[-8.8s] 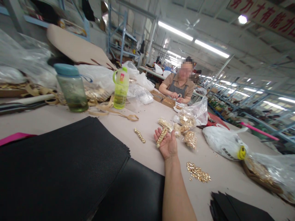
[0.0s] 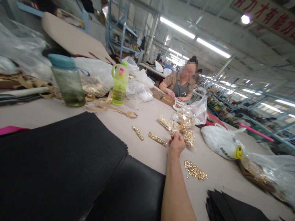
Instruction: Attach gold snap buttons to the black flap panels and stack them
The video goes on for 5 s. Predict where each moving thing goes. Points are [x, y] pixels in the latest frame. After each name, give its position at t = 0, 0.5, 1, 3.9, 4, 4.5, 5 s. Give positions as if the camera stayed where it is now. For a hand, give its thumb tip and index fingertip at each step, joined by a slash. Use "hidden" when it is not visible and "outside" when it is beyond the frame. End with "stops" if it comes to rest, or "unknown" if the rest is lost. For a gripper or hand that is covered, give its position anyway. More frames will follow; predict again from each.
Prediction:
long wrapped pack of gold snap buttons: [158, 139] [158, 139] [158, 139] [155, 134] [159, 130] [151, 137] [147, 131]
single stack of gold snap buttons: hidden hidden hidden [171, 215] [153, 145] [144, 141] hidden

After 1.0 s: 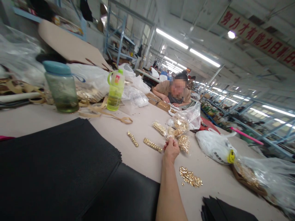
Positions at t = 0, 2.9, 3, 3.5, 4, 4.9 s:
long wrapped pack of gold snap buttons: [153, 145] [150, 140] [155, 136] [146, 144] [142, 137] [141, 138]
single stack of gold snap buttons: hidden outside [147, 152] [138, 148] hidden hidden
right hand: [171, 137]/[170, 137] [148, 142]/[150, 141] [152, 137]/[151, 137] [147, 136]/[144, 137] [148, 143]/[145, 141] [148, 145]/[146, 141]

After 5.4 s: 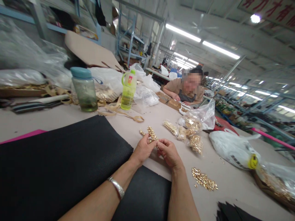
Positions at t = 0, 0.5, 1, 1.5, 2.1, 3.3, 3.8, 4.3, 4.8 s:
long wrapped pack of gold snap buttons: [153, 135] [153, 135] [154, 137] [154, 137] [154, 137] [156, 136] [155, 136] [162, 137] [162, 137]
left hand: [158, 141]/[157, 138] [158, 141]/[157, 139] [158, 141]/[157, 139] [160, 144]/[158, 139] [161, 148]/[158, 139] [159, 139]/[159, 138] [159, 140]/[160, 137] [154, 137]/[154, 133] [149, 134]/[151, 132]
right hand: [157, 143]/[156, 143] [158, 143]/[157, 143] [156, 141]/[154, 144] [159, 140]/[156, 143] [158, 141]/[156, 143] [159, 140]/[156, 142] [158, 140]/[156, 141] [170, 137]/[169, 135] [164, 141]/[165, 140]

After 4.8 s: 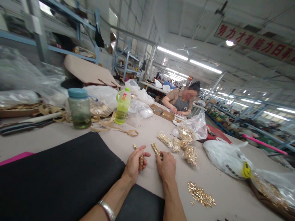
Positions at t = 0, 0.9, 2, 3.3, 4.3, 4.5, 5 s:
black flap panel: [142, 205] [142, 205] [142, 205] [142, 205] outside outside outside
single stack of gold snap buttons: [142, 161] [142, 161] [143, 161] [167, 196] hidden hidden hidden
left hand: [142, 149]/[145, 147] [144, 148]/[147, 147] [143, 147]/[147, 147] [182, 208]/[183, 194] outside outside outside
right hand: [159, 156]/[159, 153] [165, 151]/[174, 147] [160, 143]/[170, 138] [164, 219]/[160, 211] outside outside outside

